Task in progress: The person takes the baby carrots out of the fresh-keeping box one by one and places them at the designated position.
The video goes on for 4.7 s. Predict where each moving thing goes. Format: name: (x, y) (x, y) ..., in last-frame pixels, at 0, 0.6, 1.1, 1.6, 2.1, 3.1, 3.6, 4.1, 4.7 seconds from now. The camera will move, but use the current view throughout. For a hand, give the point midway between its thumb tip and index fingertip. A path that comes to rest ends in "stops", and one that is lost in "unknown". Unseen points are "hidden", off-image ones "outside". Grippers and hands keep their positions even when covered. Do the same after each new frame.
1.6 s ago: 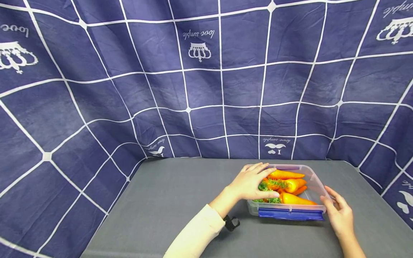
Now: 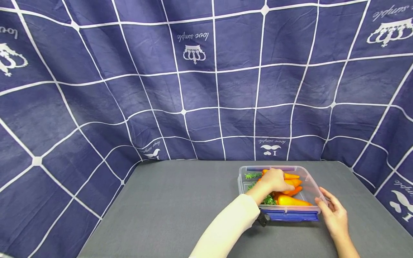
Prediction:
orange carrot with green leaves: (292, 183) (288, 177) (273, 165) (256, 157) (237, 154) (212, 165) (218, 176) (225, 185) (232, 192)
left hand: (289, 190) (282, 181) (268, 171) (254, 163) (236, 160) (212, 171) (217, 182) (224, 190) (233, 197)

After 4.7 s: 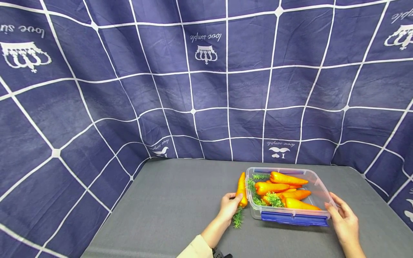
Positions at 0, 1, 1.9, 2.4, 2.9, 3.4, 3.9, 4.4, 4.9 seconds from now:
orange carrot with green leaves: (271, 188) (271, 188) (271, 188) (271, 188) (276, 185) (276, 185) (274, 178) (264, 172) (255, 173)
left hand: (240, 198) (238, 197) (258, 174) (268, 182) (266, 189) (265, 190) (266, 186) (260, 183) (250, 184)

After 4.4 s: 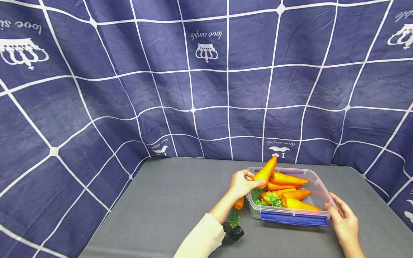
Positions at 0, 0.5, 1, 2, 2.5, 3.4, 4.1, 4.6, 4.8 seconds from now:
orange carrot with green leaves: (265, 173) (256, 174) (246, 175) (229, 185) (228, 190) (228, 193) stops
left hand: (260, 183) (249, 184) (240, 186) (224, 195) (224, 199) (223, 198) (239, 183) (267, 185) (276, 189)

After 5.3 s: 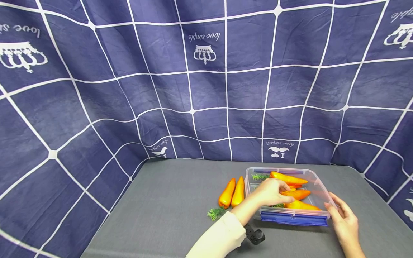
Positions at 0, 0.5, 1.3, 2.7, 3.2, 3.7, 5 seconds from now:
orange carrot with green leaves: (301, 205) (301, 204) (298, 200) (262, 172) (240, 173) (223, 178) (217, 193)
left hand: (292, 198) (292, 206) (287, 200) (251, 180) (231, 182) (214, 186) (210, 201)

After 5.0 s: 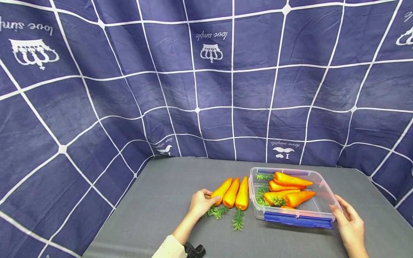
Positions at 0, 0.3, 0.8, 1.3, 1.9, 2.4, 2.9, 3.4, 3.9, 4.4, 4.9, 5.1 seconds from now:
orange carrot with green leaves: (299, 198) (299, 198) (299, 198) (299, 198) (299, 198) (299, 198) (299, 198) (300, 197) (301, 196) (299, 184) (291, 173) (285, 168)
left hand: (214, 199) (213, 197) (218, 188) (235, 180) (264, 180) (284, 186) (293, 196) (294, 204) (294, 201) (289, 191) (280, 181) (276, 178)

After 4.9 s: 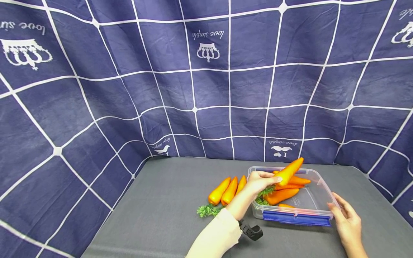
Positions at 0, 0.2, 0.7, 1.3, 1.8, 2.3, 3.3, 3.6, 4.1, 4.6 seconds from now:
orange carrot with green leaves: (289, 172) (283, 167) (269, 163) (245, 166) (228, 167) (214, 174) (207, 191) (207, 191) (205, 195) (205, 195)
left hand: (279, 180) (274, 177) (261, 172) (237, 175) (220, 178) (205, 183) (198, 199) (198, 200) (201, 189) (222, 178)

